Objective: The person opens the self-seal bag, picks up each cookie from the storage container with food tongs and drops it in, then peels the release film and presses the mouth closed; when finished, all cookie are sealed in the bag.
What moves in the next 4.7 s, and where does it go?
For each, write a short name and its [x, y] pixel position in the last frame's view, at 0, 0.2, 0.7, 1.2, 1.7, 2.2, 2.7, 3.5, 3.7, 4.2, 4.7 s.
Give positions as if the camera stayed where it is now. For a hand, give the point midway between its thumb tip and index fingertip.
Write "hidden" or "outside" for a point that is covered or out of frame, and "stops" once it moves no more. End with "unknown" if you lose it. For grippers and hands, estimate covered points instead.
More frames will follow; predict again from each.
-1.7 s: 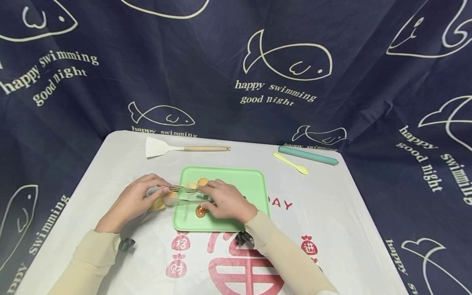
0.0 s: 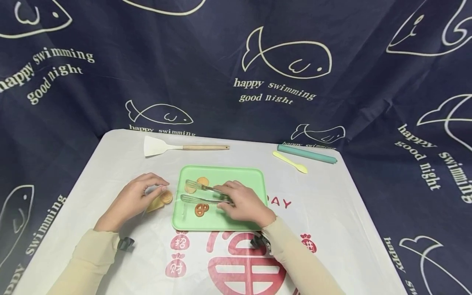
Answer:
metal food tongs: [209, 195] [228, 193] [246, 196] [245, 202] [250, 202] [257, 199] [251, 200] stops
round golden cookie: hidden [226, 204] [226, 204] [226, 204] [229, 199] [232, 195] [230, 196] stops
right hand: [219, 197] [236, 196] [256, 201] [256, 206] [261, 205] [268, 202] [262, 204] stops

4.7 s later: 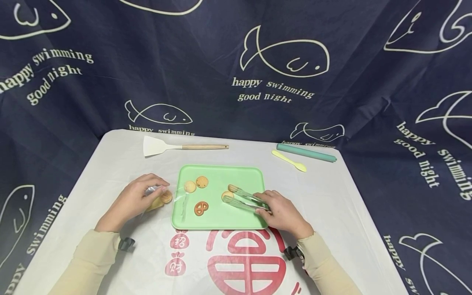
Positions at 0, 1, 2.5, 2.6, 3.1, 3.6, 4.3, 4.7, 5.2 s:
metal food tongs: [247, 201] [220, 199] [206, 207] [203, 208] [217, 203] [210, 207] [216, 198] [203, 195] [200, 193]
round golden cookie: [228, 196] [198, 197] [181, 207] [181, 209] [188, 210] [188, 209] [193, 198] [179, 194] [176, 192]
right hand: [259, 204] [232, 201] [216, 209] [215, 209] [226, 205] [222, 208] [228, 200] [215, 196] [212, 194]

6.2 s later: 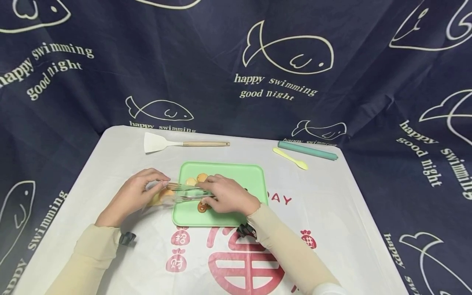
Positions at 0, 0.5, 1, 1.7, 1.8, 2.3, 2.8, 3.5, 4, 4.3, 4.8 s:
metal food tongs: [192, 193] [185, 194] [185, 194] [223, 191] [227, 197] [227, 203] [236, 192] [229, 197] [229, 193] stops
brown pretzel-shaped cookie: [203, 207] [203, 207] [203, 207] [203, 207] [203, 207] [203, 207] [208, 197] [208, 196] [209, 193] stops
right hand: [203, 192] [195, 194] [195, 194] [233, 195] [237, 199] [238, 204] [246, 195] [241, 200] [241, 196] stops

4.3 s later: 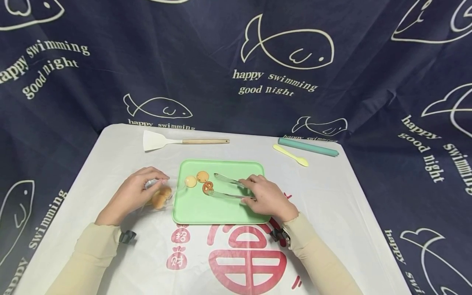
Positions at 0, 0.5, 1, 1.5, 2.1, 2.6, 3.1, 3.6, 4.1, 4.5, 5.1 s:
metal food tongs: [232, 188] [229, 189] [228, 189] [228, 190] [227, 190] [224, 195] [221, 196] [221, 195] [214, 196] [217, 197] [227, 191]
brown pretzel-shaped cookie: [208, 188] [208, 187] [208, 188] [207, 188] [202, 192] [202, 192] [199, 193] [195, 196] [191, 195] [193, 195] [194, 210]
right hand: [244, 191] [241, 192] [238, 192] [238, 193] [238, 193] [234, 197] [232, 198] [231, 197] [227, 198] [229, 198] [237, 194]

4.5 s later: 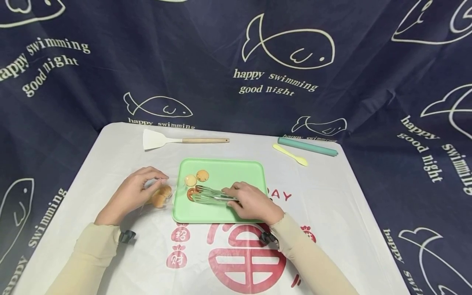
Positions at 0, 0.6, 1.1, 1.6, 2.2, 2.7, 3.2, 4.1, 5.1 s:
metal food tongs: [218, 196] [227, 190] [219, 207] [213, 206] [229, 192] [226, 186] [203, 183] [204, 180] [221, 177]
brown pretzel-shaped cookie: [193, 194] [195, 209] [195, 209] [193, 210] [209, 190] [204, 183] [180, 180] [172, 186] [172, 185]
right hand: [229, 198] [237, 193] [231, 207] [226, 208] [240, 195] [237, 190] [216, 187] [217, 183] [231, 181]

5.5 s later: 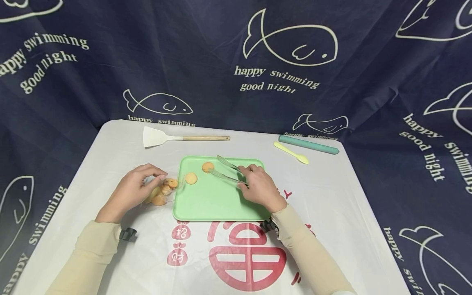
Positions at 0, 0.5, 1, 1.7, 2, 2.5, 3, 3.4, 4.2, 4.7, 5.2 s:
metal food tongs: [232, 172] [227, 172] [225, 173] [221, 177] [206, 186] [197, 184] [206, 178] [220, 181] [215, 176] [217, 175] [211, 174]
round orange smiley cookie: [208, 167] [208, 167] [208, 168] [199, 172] [183, 182] [174, 185] stops
right hand: [242, 176] [238, 176] [235, 176] [231, 182] [218, 189] [209, 187] [219, 182] [232, 184] [226, 179] [228, 178] [222, 177]

